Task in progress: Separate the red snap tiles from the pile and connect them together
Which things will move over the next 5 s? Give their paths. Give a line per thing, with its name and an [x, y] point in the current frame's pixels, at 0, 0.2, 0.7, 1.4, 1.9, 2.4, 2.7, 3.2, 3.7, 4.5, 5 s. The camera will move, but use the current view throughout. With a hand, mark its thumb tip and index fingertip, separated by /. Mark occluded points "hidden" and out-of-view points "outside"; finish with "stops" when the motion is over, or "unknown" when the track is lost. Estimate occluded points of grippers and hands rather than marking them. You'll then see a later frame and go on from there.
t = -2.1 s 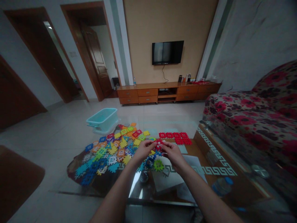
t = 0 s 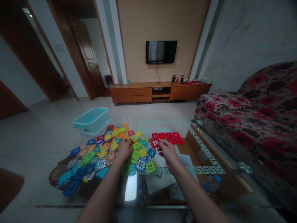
red snap tile: [155, 142] [155, 143] [158, 147] [155, 144] [152, 145] [149, 147] [148, 150] [148, 155] [147, 156] [147, 156] [147, 152]
red snap tile: [131, 142] [132, 142] [128, 139] [136, 146] [134, 146] [139, 147] [142, 149] [144, 154] [145, 155] [145, 156] [144, 150]
left hand: [132, 145]/[132, 142] [132, 144]/[130, 140] [128, 138]/[129, 142] [137, 148]/[137, 148] [135, 147]/[131, 146] [139, 146]/[136, 147] [144, 152]/[141, 145] [146, 162]/[148, 149] [147, 164]/[148, 150] [146, 164]/[148, 151] [146, 159]/[145, 145]
right hand: [157, 142]/[157, 141] [157, 142]/[157, 142] [158, 143]/[157, 143] [155, 143]/[155, 138] [154, 143]/[154, 138] [151, 146]/[152, 142] [149, 148]/[151, 146] [147, 153]/[147, 150] [146, 154]/[145, 154] [146, 154]/[145, 153] [150, 149]/[150, 150]

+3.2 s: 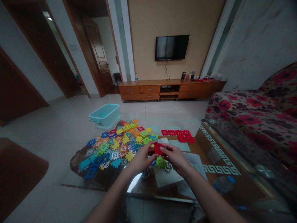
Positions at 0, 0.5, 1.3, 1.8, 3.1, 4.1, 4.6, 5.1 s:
red snap tile: [160, 149] [159, 151] [159, 151] [160, 146] [159, 144] [157, 144] stops
left hand: [159, 156]/[160, 143] [159, 158]/[160, 145] [158, 158]/[160, 145] [159, 152]/[158, 140] [155, 150]/[154, 147] [153, 150]/[153, 148] stops
right hand: [159, 148]/[159, 145] [158, 148]/[157, 148] [158, 148]/[157, 148] [162, 144]/[162, 145] [162, 142]/[163, 148] [165, 146]/[163, 141] [164, 150]/[161, 142] [164, 150]/[162, 143]

